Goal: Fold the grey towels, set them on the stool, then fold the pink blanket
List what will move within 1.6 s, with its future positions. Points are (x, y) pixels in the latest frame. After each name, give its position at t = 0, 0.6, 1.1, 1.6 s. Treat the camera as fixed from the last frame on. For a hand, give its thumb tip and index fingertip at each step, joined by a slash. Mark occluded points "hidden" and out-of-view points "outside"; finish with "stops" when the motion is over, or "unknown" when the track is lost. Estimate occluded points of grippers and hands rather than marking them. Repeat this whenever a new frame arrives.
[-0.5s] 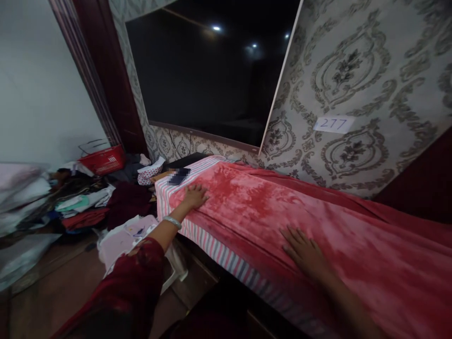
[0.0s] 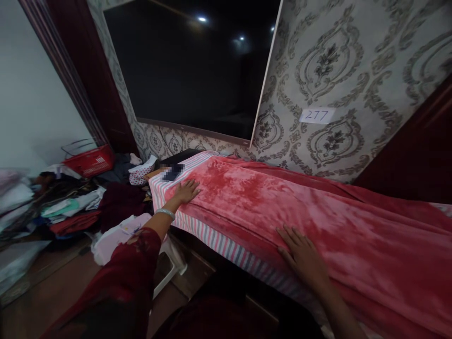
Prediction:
left hand: (200, 189)/(199, 182) (233, 201)/(233, 189) (228, 170)/(227, 163) (222, 166)/(220, 162)
right hand: (279, 246)/(276, 230) (263, 223)/(261, 210) (258, 189)/(256, 180) unknown

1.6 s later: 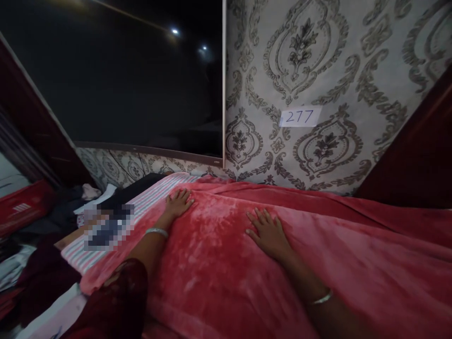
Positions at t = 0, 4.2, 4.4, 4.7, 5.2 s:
pink fleece blanket: (282, 268) (351, 303) (351, 304) (340, 302) (331, 305)
left hand: (191, 199)/(189, 191) (232, 236)/(224, 220) (245, 201)/(244, 192) (253, 203)/(253, 197) (241, 196)/(237, 189)

